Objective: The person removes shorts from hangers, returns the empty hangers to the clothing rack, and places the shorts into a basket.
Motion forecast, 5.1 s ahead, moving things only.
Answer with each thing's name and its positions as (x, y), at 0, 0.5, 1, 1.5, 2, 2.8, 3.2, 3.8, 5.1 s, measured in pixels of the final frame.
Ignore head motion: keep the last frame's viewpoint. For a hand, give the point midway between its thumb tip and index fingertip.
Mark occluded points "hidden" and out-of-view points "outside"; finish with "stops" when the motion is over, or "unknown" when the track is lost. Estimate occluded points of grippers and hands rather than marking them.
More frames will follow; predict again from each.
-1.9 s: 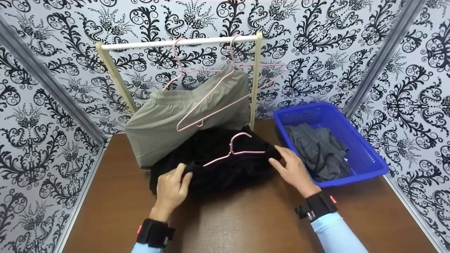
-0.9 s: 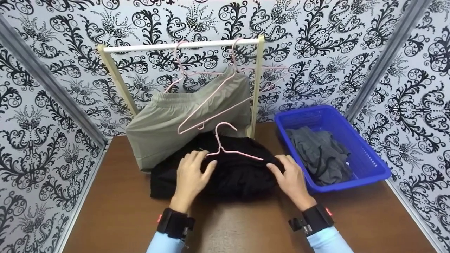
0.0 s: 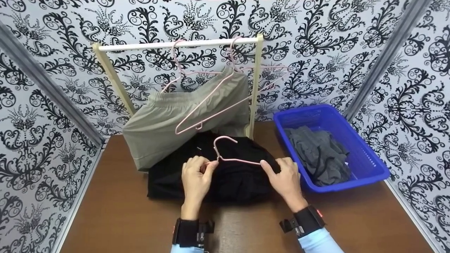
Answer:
black shorts: (221, 174) (221, 173) (220, 171) (216, 172) (216, 173) (216, 178) (216, 180) (217, 182) (219, 182)
pink hanger: (219, 160) (218, 161) (215, 160) (209, 162) (207, 163) (198, 159) (203, 160) (217, 166) (226, 173)
left hand: (214, 167) (212, 168) (209, 168) (203, 170) (200, 170) (192, 169) (197, 170) (211, 175) (219, 181)
right hand: (269, 167) (274, 163) (277, 162) (279, 161) (282, 164) (286, 168) (283, 173) (282, 170) (273, 171)

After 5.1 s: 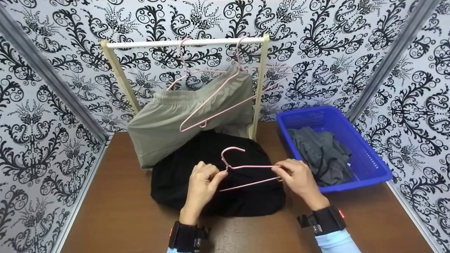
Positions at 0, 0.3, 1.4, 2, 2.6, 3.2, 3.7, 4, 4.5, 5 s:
pink hanger: (229, 171) (230, 170) (232, 162) (234, 162) (236, 162) (239, 162) (241, 160) (242, 160) (247, 159) (251, 158)
left hand: (223, 179) (223, 176) (212, 168) (209, 170) (207, 170) (206, 170) (203, 169) (201, 168) (198, 167) (194, 164)
right hand: (276, 170) (278, 172) (280, 169) (282, 170) (284, 169) (288, 168) (289, 168) (291, 168) (295, 168) (299, 167)

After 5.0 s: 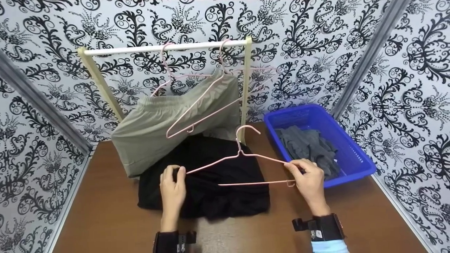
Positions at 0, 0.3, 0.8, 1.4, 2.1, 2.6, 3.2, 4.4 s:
pink hanger: (240, 160) (244, 159) (247, 156) (250, 155) (250, 156) (251, 157) (256, 156) (264, 154)
right hand: (288, 166) (292, 166) (296, 165) (298, 163) (299, 164) (302, 165) (307, 164) (314, 164)

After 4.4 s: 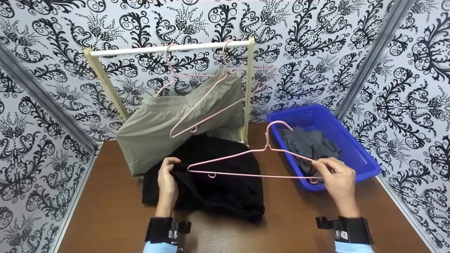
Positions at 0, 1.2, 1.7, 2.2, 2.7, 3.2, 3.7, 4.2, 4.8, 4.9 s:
pink hanger: (266, 154) (272, 147) (269, 147) (259, 150) (249, 154) (241, 154) (232, 152) (223, 146) (214, 138) (212, 136)
left hand: (178, 167) (186, 164) (190, 162) (191, 161) (202, 164) (195, 165) (186, 164) (175, 160) (165, 154) (163, 153)
right hand: (316, 165) (320, 162) (316, 161) (307, 162) (299, 162) (288, 162) (283, 160) (285, 155) (288, 151) (288, 152)

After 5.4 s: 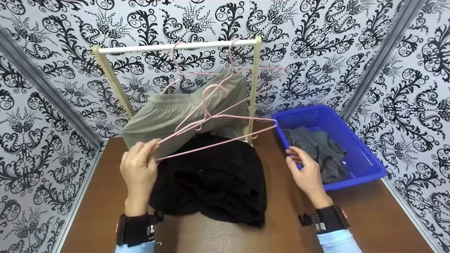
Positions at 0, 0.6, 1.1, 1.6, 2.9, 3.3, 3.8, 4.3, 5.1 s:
pink hanger: (210, 124) (199, 117) (189, 111) (193, 106) (222, 86) (226, 78) (231, 72) (240, 73) (242, 77)
left hand: (159, 144) (150, 141) (141, 140) (147, 134) (181, 112) (184, 103) (193, 94) (205, 97) (209, 104)
right hand: (290, 155) (283, 162) (280, 160) (276, 161) (270, 162) (268, 158) stops

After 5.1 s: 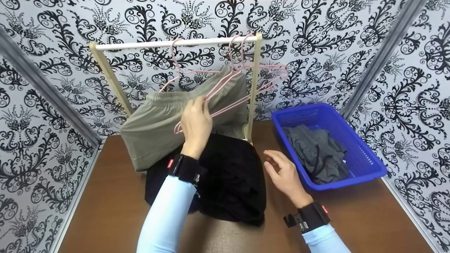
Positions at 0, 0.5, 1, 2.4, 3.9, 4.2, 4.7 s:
black shorts: (211, 179) (211, 179) (211, 179) (211, 179) (231, 183) stops
left hand: (208, 102) (205, 107) (209, 127) (205, 172) (206, 173) (213, 176) (218, 181)
right hand: (266, 159) (267, 157) (267, 159) (231, 191) (261, 191) (265, 179) (253, 170)

